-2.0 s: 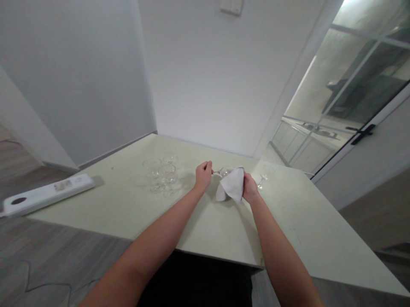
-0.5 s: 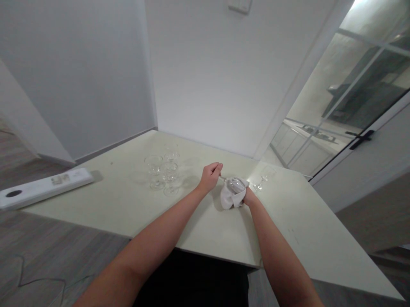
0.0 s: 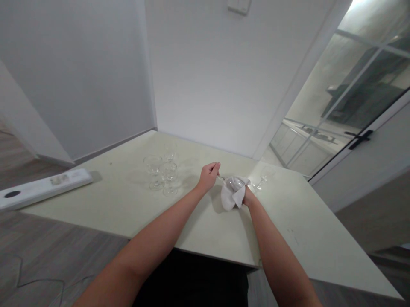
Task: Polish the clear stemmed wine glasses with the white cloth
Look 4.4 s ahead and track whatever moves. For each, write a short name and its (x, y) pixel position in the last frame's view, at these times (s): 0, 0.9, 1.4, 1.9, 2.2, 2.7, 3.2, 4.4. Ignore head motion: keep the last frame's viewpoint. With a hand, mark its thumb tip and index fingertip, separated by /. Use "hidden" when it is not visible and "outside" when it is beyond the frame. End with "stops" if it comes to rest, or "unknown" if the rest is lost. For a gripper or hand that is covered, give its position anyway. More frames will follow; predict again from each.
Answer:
white cloth: (232, 196) (236, 183) (227, 193) (229, 193) (228, 193) (227, 192) stops
clear stemmed wine glass: (231, 182) (240, 175) (229, 179) (231, 177) (229, 177) (228, 177) (227, 173) (226, 171)
left hand: (220, 164)/(218, 175) (234, 179)/(232, 182) (233, 172)/(229, 170) (232, 170)/(231, 167) (230, 170)/(227, 167) (227, 169)/(225, 169) (230, 171)/(223, 167) (227, 168)/(223, 165)
right hand: (232, 183)/(230, 184) (236, 176)/(235, 173) (222, 187)/(222, 176) (224, 186)/(222, 178) (223, 185)/(222, 176) (223, 186)/(224, 178) (224, 185)/(225, 176) (226, 184)/(222, 181)

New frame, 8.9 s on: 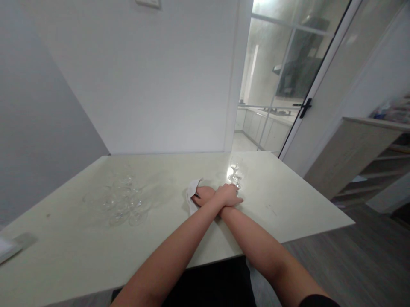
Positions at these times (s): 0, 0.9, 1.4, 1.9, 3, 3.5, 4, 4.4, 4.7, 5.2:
white cloth: (193, 194) (193, 194) (193, 195) (202, 208) (198, 201) (204, 193) (210, 185) (208, 183) (209, 186) (210, 179)
clear stemmed wine glass: (128, 185) (128, 185) (128, 185) (128, 185) (133, 189) (154, 180) (195, 180) (196, 180) (198, 182) (199, 183)
left hand: (238, 187)/(237, 185) (244, 202)/(238, 191) (244, 202)/(239, 190) (192, 171)/(188, 169) (151, 180)/(145, 179) (167, 173)/(158, 172) (197, 185)/(196, 171) (193, 181)/(194, 168) (191, 177)/(187, 169) (198, 178)/(193, 180)
right hand: (191, 188)/(193, 189) (189, 200)/(190, 194) (189, 198)/(190, 193) (197, 195)/(195, 195) (198, 196)/(197, 195) unknown

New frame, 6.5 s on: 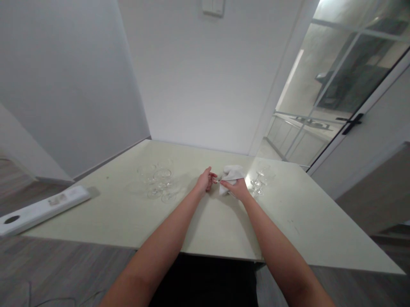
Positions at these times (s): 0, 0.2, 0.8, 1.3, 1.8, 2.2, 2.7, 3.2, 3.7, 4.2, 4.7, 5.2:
white cloth: (231, 178) (230, 185) (230, 185) (228, 186) (229, 188) (230, 191) (228, 193) (228, 194) stops
left hand: (211, 166)/(217, 176) (221, 172)/(219, 170) (219, 170)/(220, 173) (210, 166)/(213, 171) (214, 167)/(217, 172) stops
right hand: (223, 180)/(226, 174) (234, 170)/(231, 172) (234, 170)/(232, 172) (236, 170)/(230, 174) (226, 179)/(226, 178) (226, 180)/(224, 181) (225, 182)/(222, 182) (226, 183)/(223, 182) (225, 187)/(223, 185) (224, 183)/(222, 183) (226, 186)/(224, 186) (224, 187)/(222, 183)

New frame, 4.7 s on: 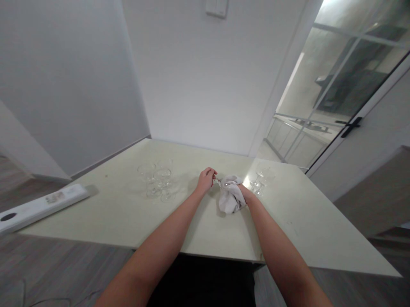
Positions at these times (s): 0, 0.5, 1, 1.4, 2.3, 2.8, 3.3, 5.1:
white cloth: (231, 196) (229, 197) (230, 196) (225, 191) (224, 192) (222, 194) (226, 187) (216, 194)
clear stemmed wine glass: (227, 183) (226, 184) (226, 182) (223, 175) (223, 179) (221, 177) (221, 175) (268, 198)
left hand: (214, 170)/(216, 174) (214, 171)/(216, 175) (213, 169)/(216, 173) (209, 167)/(212, 173) (222, 171)/(224, 167) (218, 167)/(220, 166) (223, 169)/(222, 164) (283, 202)/(276, 187)
right hand: (226, 187)/(224, 186) (224, 187)/(222, 184) (225, 185)/(223, 182) (230, 178)/(225, 177) (218, 187)/(218, 181) (216, 186)/(216, 181) (218, 184)/(217, 179) (211, 188)/(214, 189)

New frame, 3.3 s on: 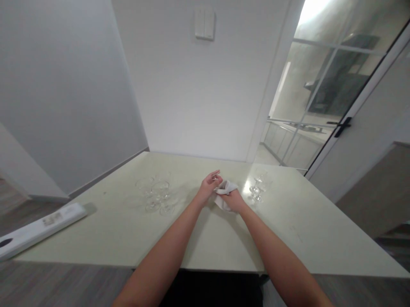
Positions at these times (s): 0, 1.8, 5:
white cloth: (225, 195) (215, 203) (216, 202)
clear stemmed wine glass: (219, 183) (267, 204) (261, 204)
left hand: (220, 178)/(219, 172) (282, 207)/(274, 191) (205, 185)/(206, 184)
right hand: (216, 193)/(216, 187) (210, 198)/(213, 198) (213, 200)/(215, 199)

